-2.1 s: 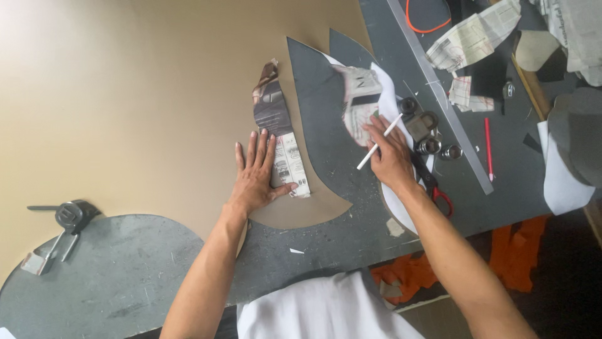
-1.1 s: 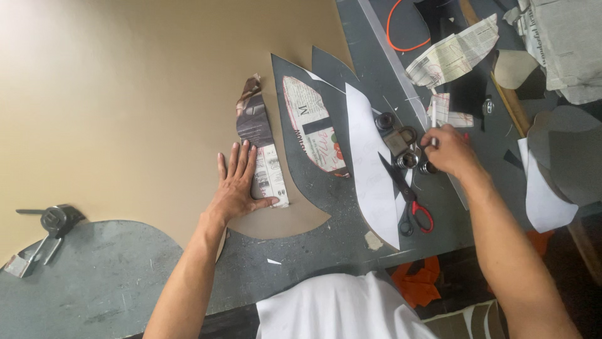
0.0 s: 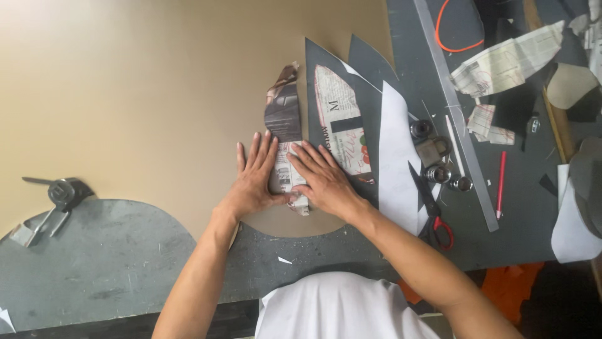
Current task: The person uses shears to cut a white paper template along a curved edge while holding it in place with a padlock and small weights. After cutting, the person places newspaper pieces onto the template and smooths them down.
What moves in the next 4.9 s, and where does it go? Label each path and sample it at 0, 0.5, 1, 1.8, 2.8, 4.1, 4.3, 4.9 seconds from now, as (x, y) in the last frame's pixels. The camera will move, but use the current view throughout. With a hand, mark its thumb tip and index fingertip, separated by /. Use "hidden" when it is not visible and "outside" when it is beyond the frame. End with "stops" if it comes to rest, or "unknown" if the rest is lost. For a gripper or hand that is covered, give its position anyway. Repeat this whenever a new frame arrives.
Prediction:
left hand: (293, 202)/(271, 139) (280, 165)/(268, 147) (276, 151)/(267, 140) (278, 161)/(269, 153) (278, 178)/(275, 179) (293, 198)/(286, 177) (298, 207)/(287, 177) (299, 224)/(289, 175)
right hand: (295, 191)/(288, 155) (293, 200)/(288, 154) (293, 200)/(288, 154) (293, 199)/(286, 155) (297, 208)/(286, 155) (297, 216)/(295, 161) (301, 222)/(313, 174) (304, 226)/(317, 173)

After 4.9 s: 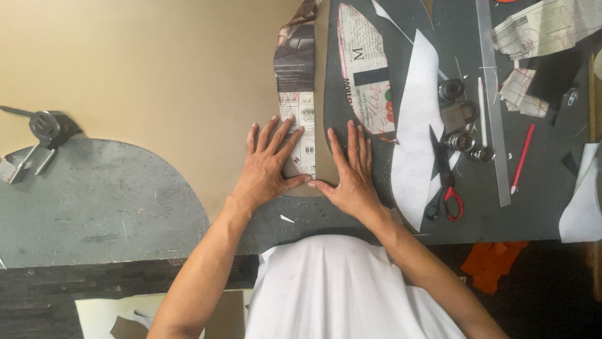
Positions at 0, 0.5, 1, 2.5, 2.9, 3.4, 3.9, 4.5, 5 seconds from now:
small chrome socket: (482, 153) (482, 153) (482, 153) (480, 154) (480, 155) (491, 156) (317, 159) (301, 159) (301, 159)
left hand: (306, 183)/(301, 129) (311, 181)/(301, 127) (314, 185)/(302, 124) (314, 194)/(304, 125) (314, 193)/(304, 124) (314, 193)/(302, 124) (314, 191)/(304, 123) (305, 182)/(295, 122) (290, 132)/(287, 98)
right hand: (311, 186)/(332, 130) (309, 186)/(333, 130) (314, 189)/(333, 131) (467, 160)/(485, 142) (467, 160)/(487, 142) (480, 160)/(511, 147) (314, 172)/(316, 143) (305, 172)/(306, 128) (302, 172)/(303, 127)

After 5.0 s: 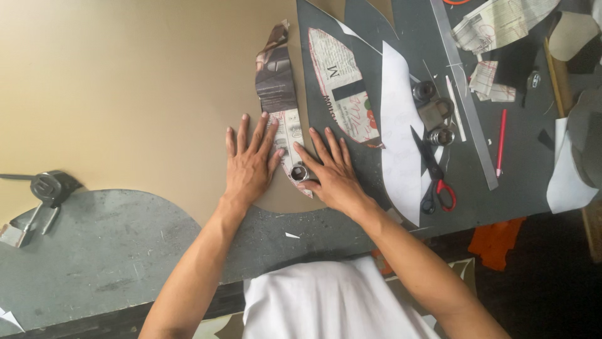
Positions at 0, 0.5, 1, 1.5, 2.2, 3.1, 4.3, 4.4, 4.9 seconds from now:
square metal padlock: (435, 113) (435, 113) (435, 113) (432, 114) (388, 106) (275, 118) stops
large chrome socket: (440, 137) (440, 137) (440, 137) (431, 137) (410, 135) (299, 133) (332, 130) (328, 126) (326, 115)
left hand: (282, 152)/(274, 121) (284, 150)/(262, 108) (285, 152)/(260, 108) (286, 156)/(260, 108) (282, 159)/(263, 111) (272, 142)/(249, 96) (272, 79)/(276, 52) (273, 81)/(277, 52) (276, 78)/(280, 47)
right hand: (300, 189)/(294, 146) (297, 190)/(292, 147) (427, 124)/(433, 108) (422, 135)/(438, 110) (388, 135)/(397, 98) (283, 138)/(279, 105) (328, 140)/(330, 122) (323, 134)/(324, 115) (272, 23)/outside

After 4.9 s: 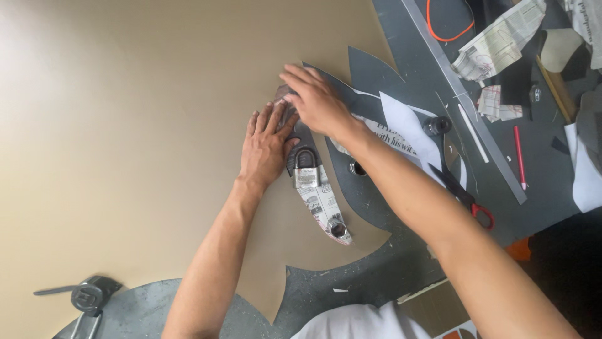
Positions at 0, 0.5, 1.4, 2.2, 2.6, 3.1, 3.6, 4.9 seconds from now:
white marking pen: (473, 133) (473, 133) (473, 133) (473, 133) (473, 133) (473, 133) (473, 133) (497, 149)
long narrow newspaper template with dark photo: (305, 161) (303, 161) (303, 160) (301, 167) (302, 165) (304, 181) stops
wide curved newspaper piece with headline: (386, 139) (386, 139) (386, 139) (386, 139) (386, 139) (386, 139) (386, 139) (373, 159)
large chrome socket: (357, 169) (357, 169) (357, 169) (357, 169) (357, 169) (357, 169) (357, 169) (382, 178)
black impact socket: (437, 126) (437, 126) (437, 126) (434, 129) (432, 130) (329, 135) (291, 108) (300, 126)
left hand: (298, 142)/(297, 114) (295, 140)/(295, 109) (296, 140)/(295, 107) (293, 154)/(285, 92) (289, 147)/(285, 90) (281, 148)/(289, 93) (278, 147)/(287, 93) (397, 178)/(378, 165)
right hand: (288, 97)/(283, 74) (284, 96)/(283, 90) (278, 83)/(267, 73) (411, 107)/(412, 96) (425, 139)/(431, 118) (326, 148)/(325, 120) (287, 120)/(287, 88) (489, 153)/(491, 141)

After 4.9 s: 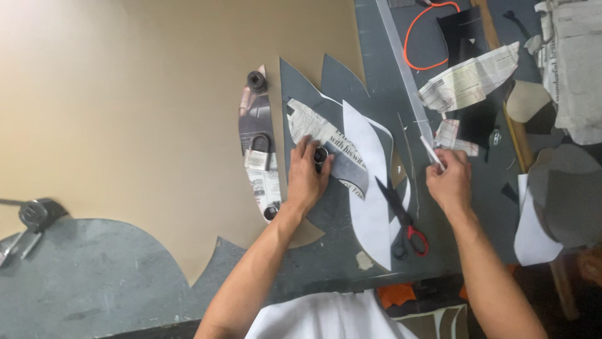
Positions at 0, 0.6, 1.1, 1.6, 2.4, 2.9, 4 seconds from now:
white marking pen: (433, 153) (438, 179) (436, 190) (380, 270) (305, 295) (303, 294) (295, 294)
wide curved newspaper piece with headline: (326, 146) (334, 157) (323, 151) (322, 130) stops
small chrome socket: (272, 213) (272, 213) (272, 213) (272, 213) (262, 206) (259, 206) (250, 207)
large chrome socket: (321, 155) (325, 166) (322, 143) stops
long metal ruler: (421, 121) (410, 137) (410, 144) (370, 148) (286, 165) (285, 166) (275, 155)
left hand: (332, 156)/(318, 141) (339, 175)/(326, 147) (335, 180)/(311, 148) (236, 194)/(230, 176) (264, 216)/(264, 194) (266, 217)/(265, 194) (224, 131)/(221, 116)
right hand: (434, 163)/(437, 152) (422, 184)/(433, 178) (422, 187)/(419, 189) (373, 258)/(371, 261) (300, 290)/(304, 294) (299, 289)/(301, 294) (287, 291)/(302, 283)

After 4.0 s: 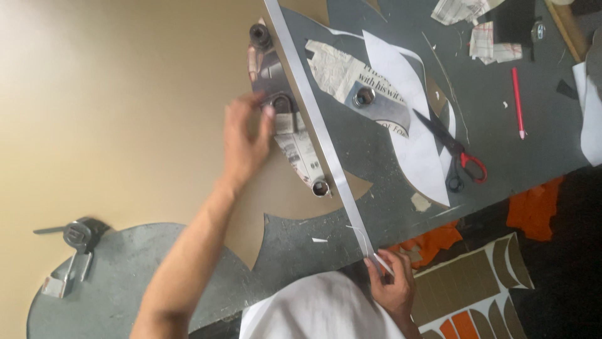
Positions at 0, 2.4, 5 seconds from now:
white marking pen: (384, 265) (367, 252) (370, 252)
long metal ruler: (318, 127) (311, 111) (313, 110)
right hand: (368, 262)/(381, 251) (359, 252)/(368, 237) (363, 253)/(371, 238)

